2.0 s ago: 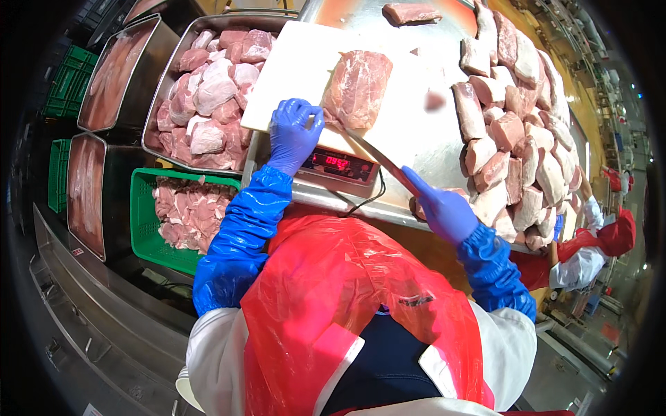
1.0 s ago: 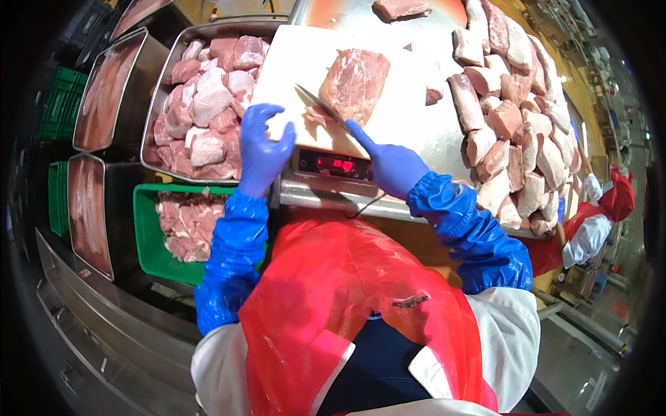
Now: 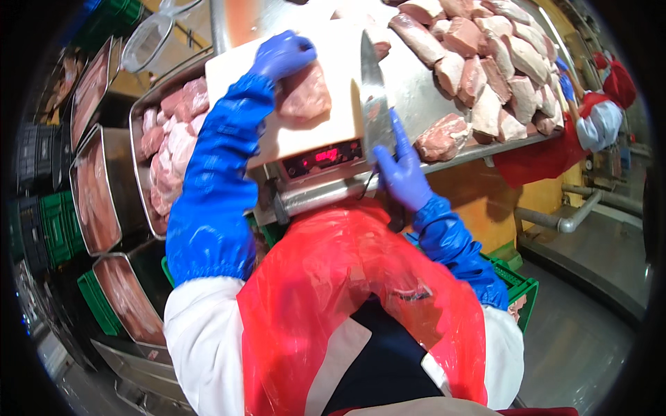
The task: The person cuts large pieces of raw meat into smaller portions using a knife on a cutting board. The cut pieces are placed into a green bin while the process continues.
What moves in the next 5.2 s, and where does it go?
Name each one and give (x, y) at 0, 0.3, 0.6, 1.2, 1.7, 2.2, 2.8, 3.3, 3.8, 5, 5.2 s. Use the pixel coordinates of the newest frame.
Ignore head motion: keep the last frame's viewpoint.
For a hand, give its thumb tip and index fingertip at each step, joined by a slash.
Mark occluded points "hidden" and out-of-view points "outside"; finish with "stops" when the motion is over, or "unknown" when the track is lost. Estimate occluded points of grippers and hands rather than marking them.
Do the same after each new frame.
large kitchen knife: (377, 112) (352, 59) (331, 52) (328, 70) (333, 88) (304, 126) (359, 94) (289, 94) (430, 92) (368, 44) (343, 73)
blocky raw pork piece: (303, 90) (306, 113) (288, 115) (292, 113) (288, 115) (292, 116) (292, 116) (261, 127) hidden hidden hidden
tapered marbled pork piece: (441, 138) (441, 138) (441, 138) (441, 138) (441, 138) (441, 138) (441, 138) (441, 138) (423, 154) (299, 97) (297, 91)
left hand: (312, 56)/(304, 51) (290, 124)/(262, 108) (316, 112)/(308, 93) (322, 114)/(317, 100) (317, 113)/(314, 98) (205, 114)/(237, 92) (241, 127)/(229, 112) (200, 150)/(203, 132) (222, 130)/(225, 119) (256, 83)/(236, 72) (297, 70)/(284, 50)
right hand: (377, 150)/(388, 113) (353, 97)/(366, 70) (348, 103)/(353, 60) (362, 119)/(352, 72) (352, 115)/(351, 84) (336, 150)/(314, 113) (354, 92)/(364, 68) (289, 85)/(287, 65) (419, 112)/(419, 104) (359, 58)/(356, 63) (333, 76)/(329, 78)

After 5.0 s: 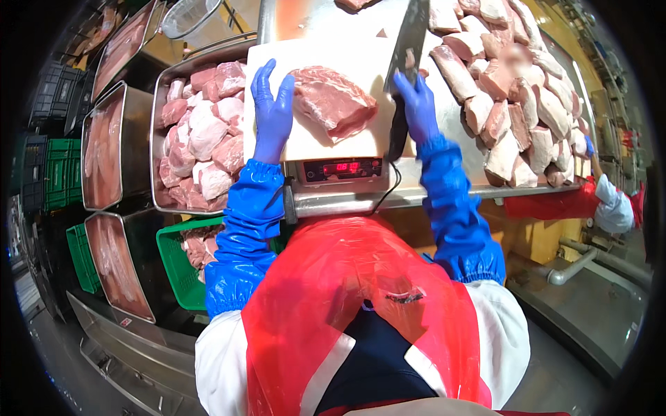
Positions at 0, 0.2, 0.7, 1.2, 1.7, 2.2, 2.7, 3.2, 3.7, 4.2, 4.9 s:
large kitchen knife: (406, 64) (375, 87) (315, 96) (361, 107) (335, 134) (337, 77) (306, 103) (303, 86) (313, 134) (342, 137) (428, 113)
tapered marbled pork piece: (332, 102) (331, 96) (324, 91) (324, 91) (324, 91) (313, 87) (326, 85) (326, 85) (326, 85) (326, 85) (337, 86)
small meat trimming: hidden hidden hidden (308, 122) (309, 182) hidden hidden hidden hidden hidden hidden
thin meat strip: hidden hidden hidden hidden hidden hidden hidden (290, 127) (289, 128) (251, 102) hidden
left hand: (291, 79)/(273, 64) (332, 74)/(323, 52) (293, 161)/(295, 158) (307, 129)/(302, 121) (289, 179)/(283, 180) (280, 83)/(285, 72) (294, 117)/(292, 113) (300, 123)/(293, 119) (283, 139)/(279, 139) (233, 87)/(231, 91) (324, 120)/(323, 106)
right hand: (395, 76)/(390, 80) (366, 87)/(360, 89) (339, 135)/(333, 98) (397, 165)/(380, 111) (388, 167)/(356, 134) (327, 94)/(340, 70) (344, 134)/(327, 100) (341, 133)/(325, 91) (360, 191)/(333, 147) (397, 180)/(363, 143) (424, 145)/(435, 113)

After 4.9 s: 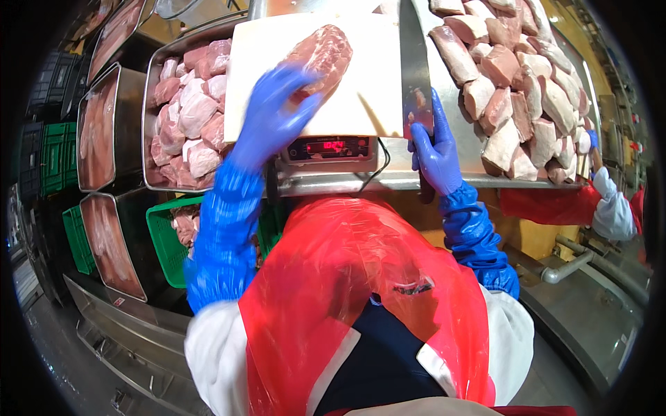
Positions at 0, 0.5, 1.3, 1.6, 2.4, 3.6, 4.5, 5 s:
large kitchen knife: (417, 94) (369, 90) (306, 108) (338, 106) (255, 50) (378, 82) (388, 61) (501, 94)
tapered marbled pork piece: (316, 64) (301, 103) (293, 69) (293, 69) (293, 69) (293, 69) (171, 140) hidden
left hand: (302, 102)/(301, 87) (264, 109)/(265, 109) (275, 98)/(272, 94) (279, 101)/(272, 98) (274, 111)/(269, 105) (202, 108)/(204, 107) (161, 148)/(157, 148) (458, 134)/(450, 121)
right hand: (412, 128)/(426, 93) (361, 120)/(375, 88) (348, 148)/(328, 108) (371, 164)/(363, 111) (278, 103)/(269, 54) (384, 110)/(386, 69) (402, 90)/(400, 66) (495, 99)/(495, 91)

